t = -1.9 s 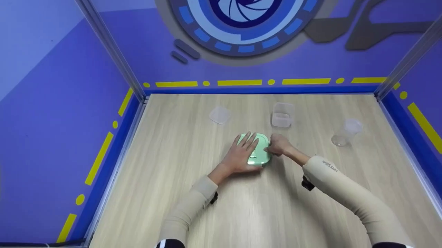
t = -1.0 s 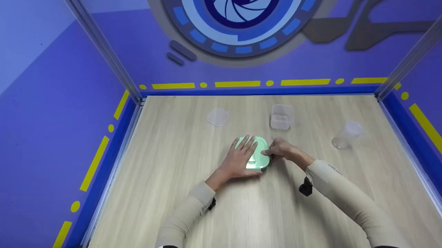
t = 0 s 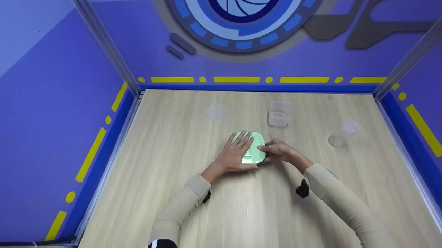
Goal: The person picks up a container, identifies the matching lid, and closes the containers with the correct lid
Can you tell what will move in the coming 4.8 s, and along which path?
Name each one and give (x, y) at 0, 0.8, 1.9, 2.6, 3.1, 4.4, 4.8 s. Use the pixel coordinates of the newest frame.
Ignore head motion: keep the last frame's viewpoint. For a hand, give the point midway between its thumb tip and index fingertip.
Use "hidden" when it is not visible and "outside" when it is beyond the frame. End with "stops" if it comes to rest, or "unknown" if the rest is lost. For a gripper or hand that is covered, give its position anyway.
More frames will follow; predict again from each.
container with mint green clip lid: (249, 147) (249, 148) (246, 149) (245, 130) (246, 116) (247, 110) (247, 110)
right hand: (259, 153) (261, 151) (262, 161) (257, 141) (257, 126) (290, 129) (292, 122)

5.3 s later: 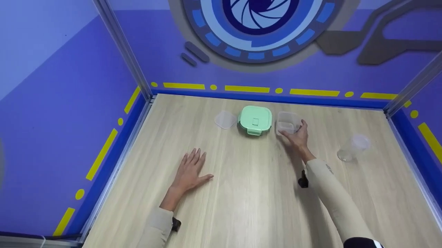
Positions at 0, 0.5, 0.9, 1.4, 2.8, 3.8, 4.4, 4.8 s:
clear square plastic container: (287, 124) (287, 122) (286, 122) (287, 129) (268, 155) (258, 165) stops
right hand: (294, 128) (290, 125) (289, 125) (293, 133) (275, 158) (265, 167) stops

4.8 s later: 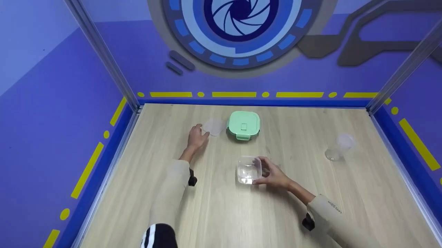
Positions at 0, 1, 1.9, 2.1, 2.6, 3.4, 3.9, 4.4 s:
translucent square plastic lid: (213, 127) (216, 129) (211, 134) (210, 134) (206, 136) (219, 152) (229, 153) (237, 154)
left hand: (208, 131) (211, 133) (206, 138) (204, 135) (200, 139) (211, 150) (223, 152) (232, 155)

